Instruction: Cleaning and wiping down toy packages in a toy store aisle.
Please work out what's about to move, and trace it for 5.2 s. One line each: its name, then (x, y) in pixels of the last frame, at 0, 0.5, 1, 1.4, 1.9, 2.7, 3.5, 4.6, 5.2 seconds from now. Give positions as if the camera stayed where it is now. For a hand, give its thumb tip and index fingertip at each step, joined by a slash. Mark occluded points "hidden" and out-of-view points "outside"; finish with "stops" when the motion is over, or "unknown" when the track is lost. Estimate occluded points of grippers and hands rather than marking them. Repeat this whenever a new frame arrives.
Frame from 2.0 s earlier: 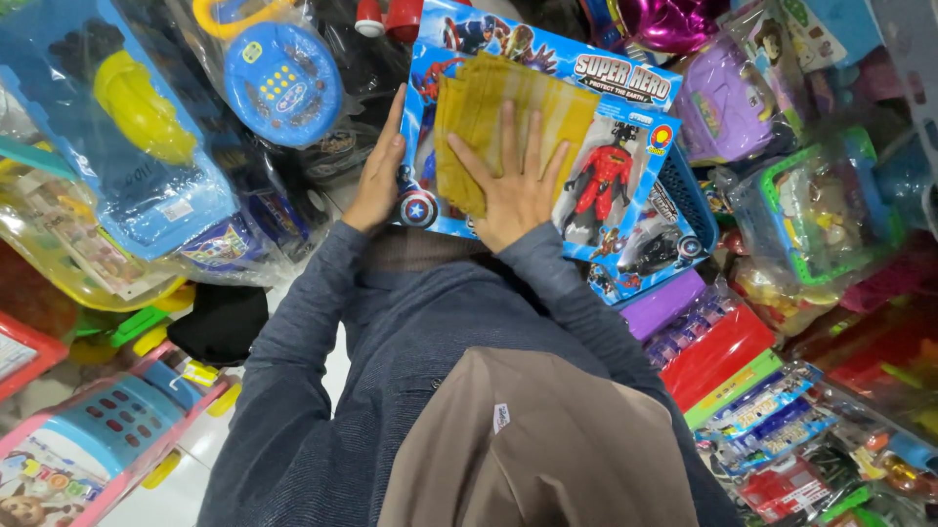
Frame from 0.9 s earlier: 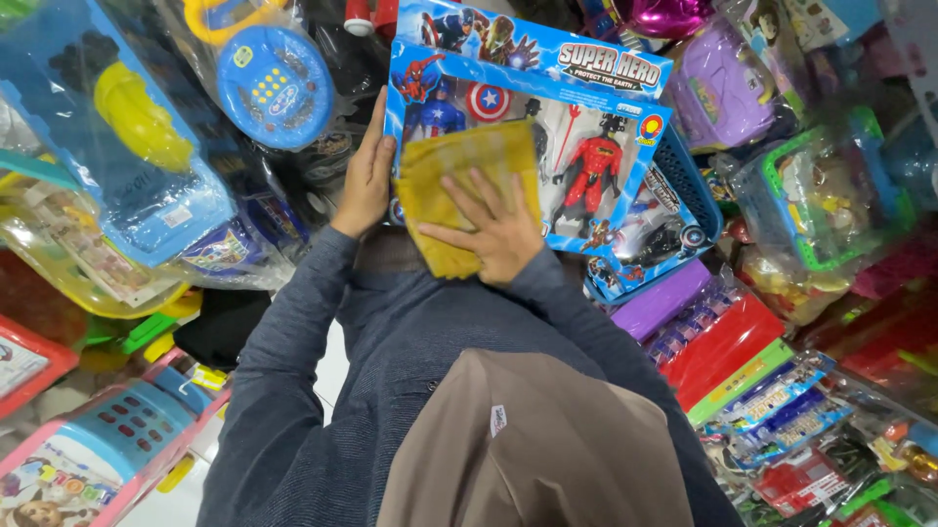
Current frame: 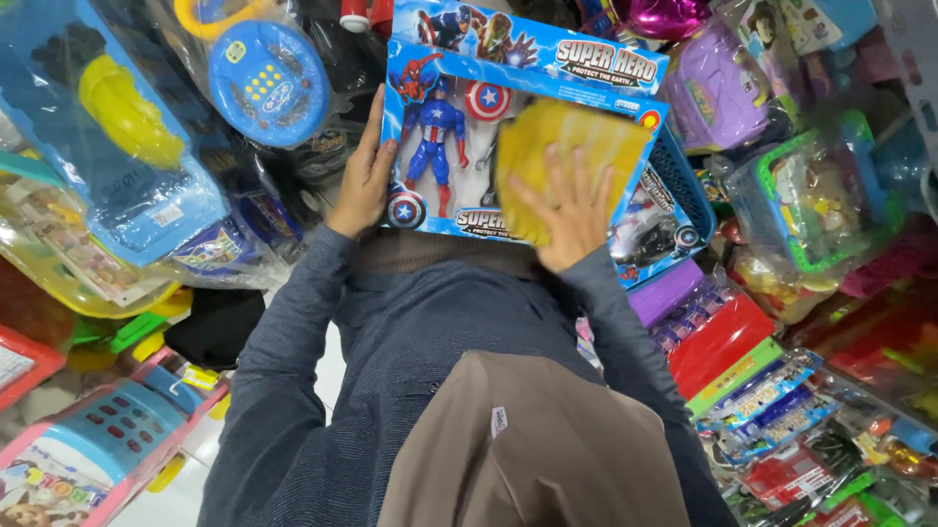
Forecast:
folded yellow cloth: (569, 168) (625, 77) (604, 82) (593, 83) (539, 152) (576, 216) (622, 173) (542, 79) (480, 66)
right hand: (549, 230)/(519, 177) (543, 131)/(540, 65) (538, 110)/(564, 42) (547, 123)/(558, 57) (519, 221)/(490, 153) (542, 270)/(517, 230) (548, 215)/(562, 172) (488, 162)/(457, 87) (447, 142)/(401, 79)

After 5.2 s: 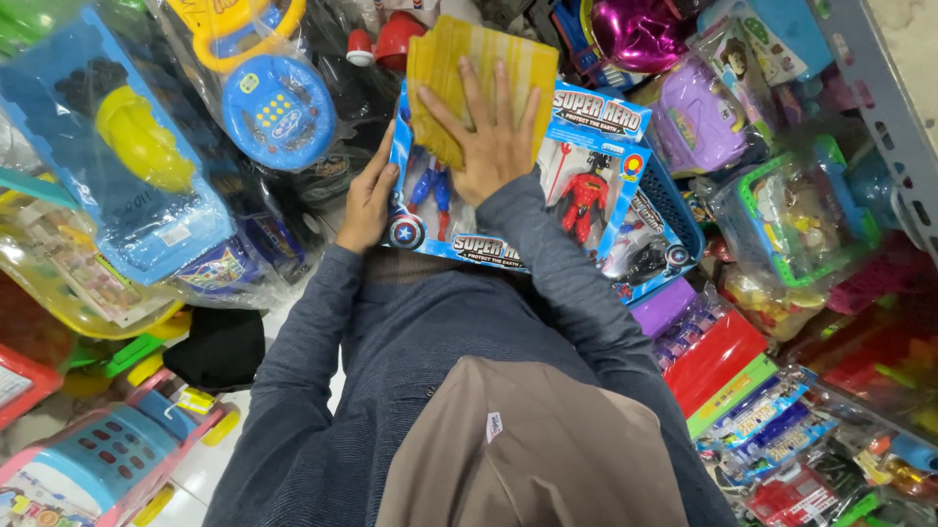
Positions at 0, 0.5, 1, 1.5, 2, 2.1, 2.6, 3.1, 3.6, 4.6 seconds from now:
blue Super Hero action figure box: (516, 155) (514, 158) (511, 162) (511, 164) (510, 161) (509, 159) (713, 183) (590, 126) (514, 148) (520, 177)
folded yellow cloth: (479, 92) (468, 221) (523, 228) (595, 209) (580, 218) (604, 208) (865, 334) (573, 271) (604, 169) (543, 97)
left hand: (395, 169)/(391, 127) (391, 167)/(387, 125) (388, 172)/(384, 130) (388, 174)/(384, 132) (387, 170)/(382, 128) (389, 173)/(382, 129) (505, 180)/(491, 111) (558, 239)/(535, 144) (400, 148)/(389, 112) (399, 141)/(393, 101)
right hand: (448, 162)/(407, 104) (479, 269)/(441, 227) (504, 270)/(483, 234) (551, 251)/(552, 206) (544, 279)/(529, 224) (562, 246)/(587, 205) (757, 335)/(742, 328) (564, 296)/(570, 286) (559, 209)/(586, 161) (487, 162)/(476, 106)

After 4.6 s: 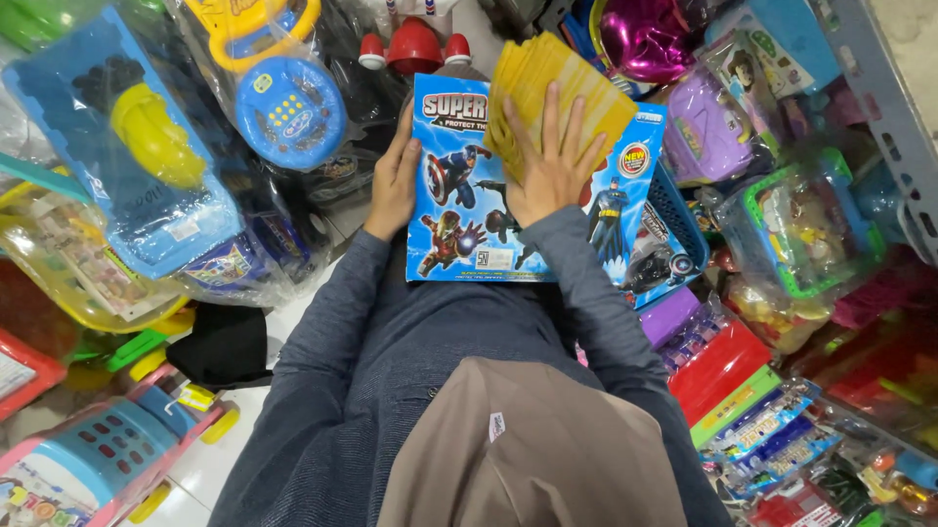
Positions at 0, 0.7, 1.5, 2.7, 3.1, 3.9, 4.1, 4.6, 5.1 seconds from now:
folded yellow cloth: (557, 105) (493, 123) (574, 163) (576, 257) (531, 251) (526, 133) (482, 142) (588, 114) (589, 177)
left hand: (413, 144)/(408, 105) (411, 148)/(406, 109) (412, 144)/(405, 106) (413, 147)/(410, 111) (414, 143)/(410, 106) (413, 150)/(413, 117) (433, 190)/(411, 120) (432, 187)/(406, 122) (418, 164)/(399, 110)
right hand: (498, 168)/(491, 113) (498, 184)/(463, 115) (550, 224)/(539, 167) (563, 305)/(538, 267) (530, 303)/(495, 276) (485, 213)/(458, 150) (498, 205)/(448, 148) (532, 152)/(537, 89) (560, 248)/(542, 186)

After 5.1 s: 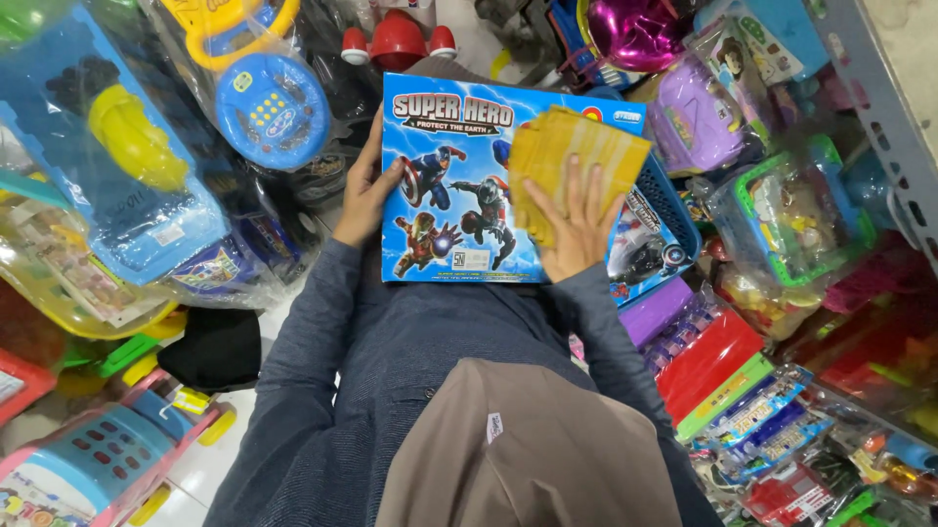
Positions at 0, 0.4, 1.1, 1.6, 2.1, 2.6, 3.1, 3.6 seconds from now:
folded yellow cloth: (575, 171) (591, 245) (513, 241) (439, 195) (481, 98) (552, 118) (581, 230) (618, 198)
left hand: (400, 163)/(379, 108) (386, 156)/(361, 107) (375, 148)/(376, 106) (369, 148)/(375, 113) (401, 173)/(381, 116) (398, 175)/(378, 117) (396, 172)/(373, 109) (415, 174)/(384, 112)
right hand: (548, 243)/(528, 181) (586, 293)/(557, 259) (528, 284)/(473, 272) (462, 248)/(393, 225) (464, 151)/(436, 85) (507, 174)/(498, 114) (551, 293)/(522, 247) (574, 237)/(586, 192)

